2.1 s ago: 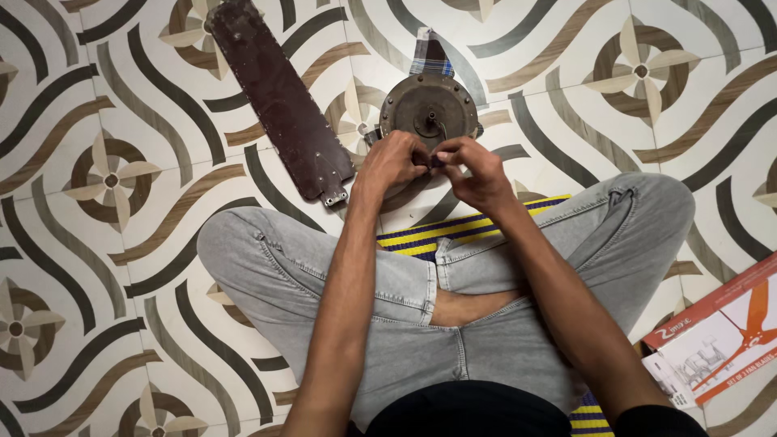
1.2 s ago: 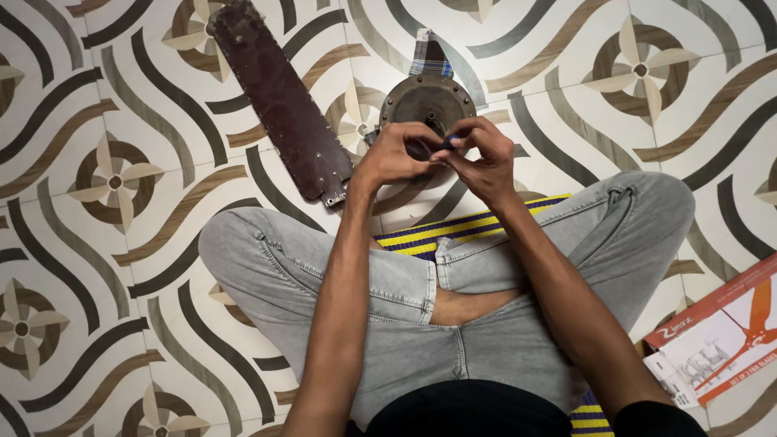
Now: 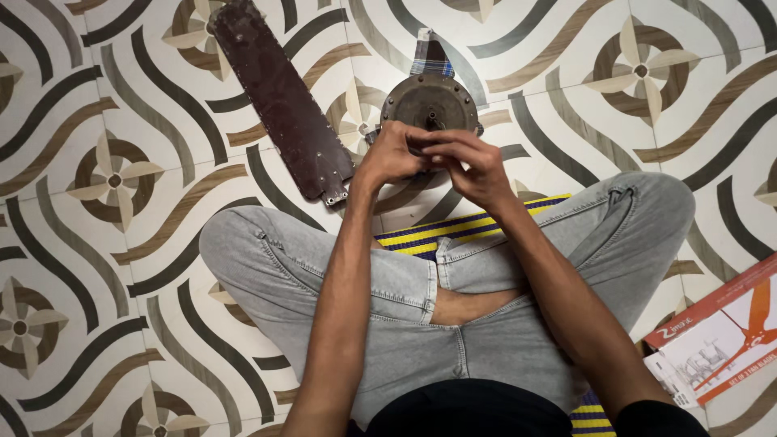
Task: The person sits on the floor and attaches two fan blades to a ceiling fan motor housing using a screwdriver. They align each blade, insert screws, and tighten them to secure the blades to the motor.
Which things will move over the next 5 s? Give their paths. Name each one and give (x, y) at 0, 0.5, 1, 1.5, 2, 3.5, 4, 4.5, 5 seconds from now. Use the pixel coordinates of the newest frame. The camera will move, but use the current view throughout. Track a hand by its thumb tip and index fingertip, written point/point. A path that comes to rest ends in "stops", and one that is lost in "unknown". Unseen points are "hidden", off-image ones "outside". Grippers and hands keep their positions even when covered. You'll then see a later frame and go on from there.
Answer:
blue-handled screwdriver: hidden hidden hidden (441, 144) hidden (500, 88) (511, 107) (495, 101) (448, 148)
left hand: (441, 164)/(443, 145) (416, 163)/(429, 150) (422, 149)/(430, 151) (431, 162)/(433, 147) (441, 161)/(441, 140) (396, 134)/(375, 127) (417, 117)/(380, 128) (425, 109)/(377, 118) (398, 117)/(380, 103)
right hand: (438, 157)/(428, 148) (445, 156)/(425, 145) (446, 155)/(429, 139) (431, 162)/(423, 141) (435, 162)/(433, 138) (499, 122)/(501, 94) (481, 115)/(497, 120) (496, 113)/(496, 128) (458, 154)/(452, 176)

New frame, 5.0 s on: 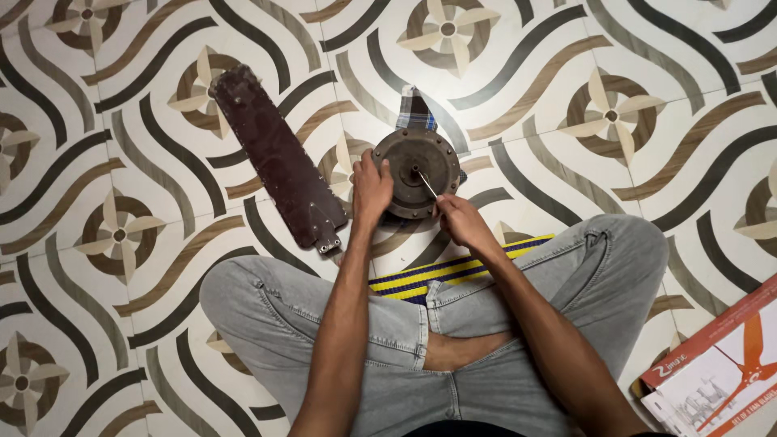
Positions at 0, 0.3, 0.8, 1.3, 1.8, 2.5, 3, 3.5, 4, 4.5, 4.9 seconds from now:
blue-handled screwdriver: (431, 191) (426, 189) (423, 193) (420, 172) (417, 175) (432, 179) (438, 170) (446, 154) (449, 149) (441, 145) (456, 130)
round fan motor housing: (415, 172) (415, 169) (415, 167) (416, 167) (419, 177) (428, 185) (446, 179) (446, 178) (440, 149) (429, 143) (447, 125)
left hand: (385, 163)/(369, 150) (388, 160)/(372, 152) (385, 160)/(372, 154) (386, 156)/(371, 155) (387, 154)/(377, 162) (430, 139)/(437, 137) (441, 127)/(444, 127) (397, 160)/(389, 173) (346, 207)/(356, 214) (374, 137)/(388, 140) (364, 119)/(379, 120)
right hand: (441, 196)/(436, 216) (435, 193)/(432, 213) (422, 202)/(417, 212) (427, 192)/(418, 190) (428, 181)/(435, 203) (442, 183)/(445, 203) (449, 176)/(450, 200) (458, 160)/(459, 180) (459, 152)/(460, 172) (451, 149)/(454, 169) (467, 134)/(469, 156)

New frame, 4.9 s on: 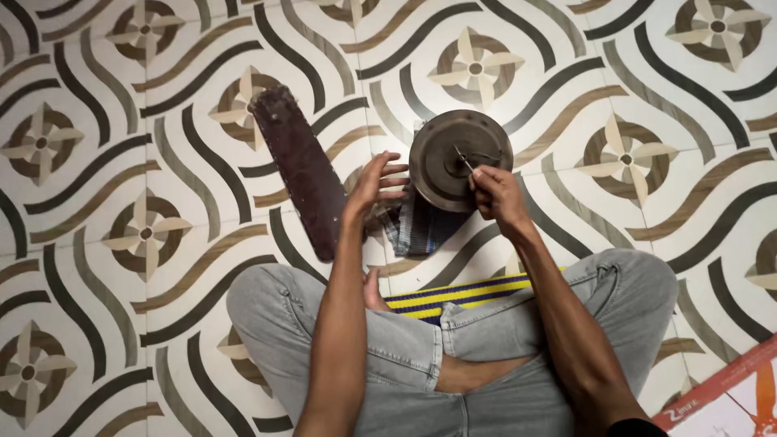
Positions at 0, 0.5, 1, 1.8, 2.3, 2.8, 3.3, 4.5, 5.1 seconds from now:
blue-handled screwdriver: (467, 165) (462, 178) (447, 182) (469, 196) (494, 182) (491, 191) (492, 186) (493, 181) (499, 181)
round fan motor housing: (460, 160) (454, 183) (442, 186) (434, 189) (435, 189) (433, 189) stops
maroon fan blade: (300, 172) (300, 172) (300, 172) (300, 172) (300, 172) (300, 172) (300, 169) (298, 165) (298, 155)
blue plaid cloth: (420, 226) (420, 226) (420, 226) (420, 226) (449, 136) (472, 153) stops
left hand: (384, 152)/(397, 156) (412, 164)/(420, 173) (403, 170)/(414, 179) (400, 161)/(391, 169) (400, 170)/(390, 175) (400, 153)/(386, 164) (345, 174)/(282, 184) (348, 186)/(282, 180) (342, 179)/(279, 169)
right hand: (477, 169)/(479, 189) (473, 185)/(475, 203) (458, 187)/(461, 205) (485, 205)/(488, 218) (485, 183)/(482, 185) (481, 195)/(481, 197) (482, 188)/(482, 191) (481, 184)/(478, 185) (485, 182)/(482, 185)

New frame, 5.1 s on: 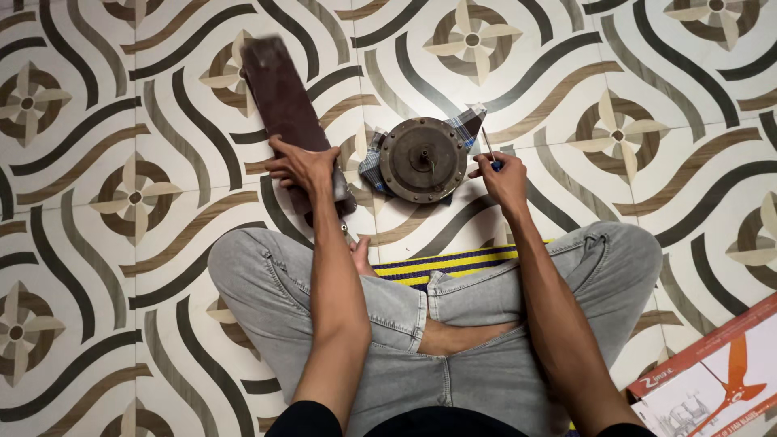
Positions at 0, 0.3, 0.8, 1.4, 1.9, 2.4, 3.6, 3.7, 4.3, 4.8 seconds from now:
blue-handled screwdriver: (492, 155) (500, 141) (537, 152) (576, 163) (573, 169) (534, 162) (506, 135) (503, 133) (483, 143) (479, 146)
maroon fan blade: (293, 123) (375, 56) (555, 75) (599, 107) (596, 119) (569, 91) (406, 93) (410, 94) (397, 99) (401, 100)
left hand: (336, 152)/(273, 140) (397, 123)/(344, 76) (516, 173)/(495, 102) (447, 195)/(418, 124) (435, 204)/(432, 136) (486, 197)/(471, 104) (429, 151)/(376, 110) (430, 149)/(392, 114) (424, 147)/(377, 114) (427, 148)/(385, 115)
right hand: (479, 155)/(475, 159) (482, 141)/(472, 136) (528, 141)/(518, 148) (573, 143)/(565, 158) (571, 148)/(563, 160) (543, 136)/(541, 151) (502, 136)/(525, 120) (494, 136)/(523, 119) (475, 147)/(499, 128) (476, 154)/(491, 135)

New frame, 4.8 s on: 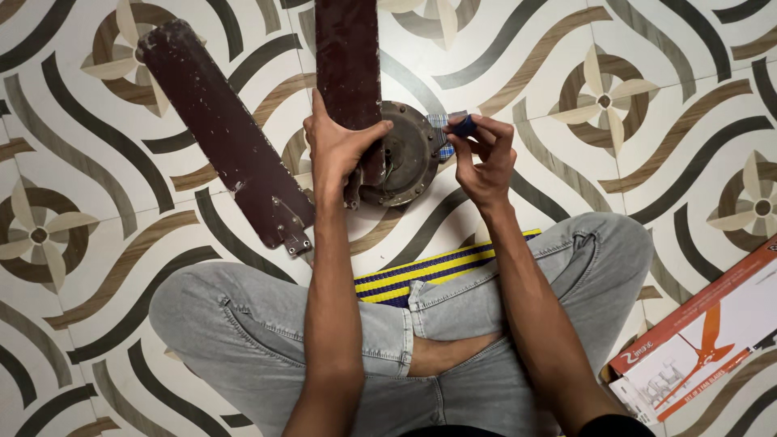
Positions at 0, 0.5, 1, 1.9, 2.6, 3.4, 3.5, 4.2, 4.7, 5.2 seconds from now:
blue-handled screwdriver: (459, 129) (461, 138) (452, 145) (447, 142) (450, 134) (451, 141) (452, 137) (468, 130) (461, 128) (451, 131)
left hand: (390, 130)/(328, 79) (388, 130)/(316, 80) (392, 128)/(324, 80) (388, 130)/(316, 80) (388, 132)/(311, 81) stops
right hand: (454, 136)/(476, 117) (460, 142)/(481, 127) (452, 143)/(462, 139) (436, 148)/(441, 129) (439, 145)/(446, 119) (452, 146)/(443, 126) (456, 147)/(442, 119) (471, 136)/(476, 108) (461, 136)/(465, 113) (457, 137)/(455, 117)

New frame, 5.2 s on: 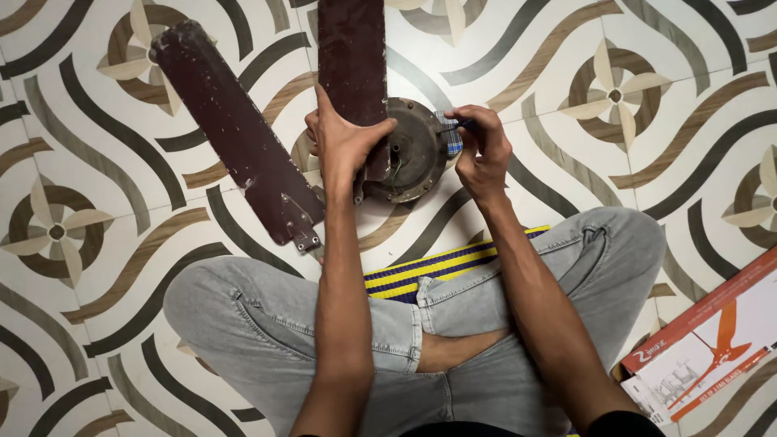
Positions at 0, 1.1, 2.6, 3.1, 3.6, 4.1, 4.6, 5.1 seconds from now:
blue-handled screwdriver: (459, 125) (452, 117) (460, 109) (455, 108) (457, 110) (465, 109) (464, 129) (457, 126)
right hand: (465, 131)/(463, 111) (451, 121)/(450, 90) (469, 124)/(451, 88) (450, 119)/(450, 96) (462, 116)/(450, 88) (465, 106)/(462, 73) (436, 132)/(446, 121) (437, 137)/(443, 113)

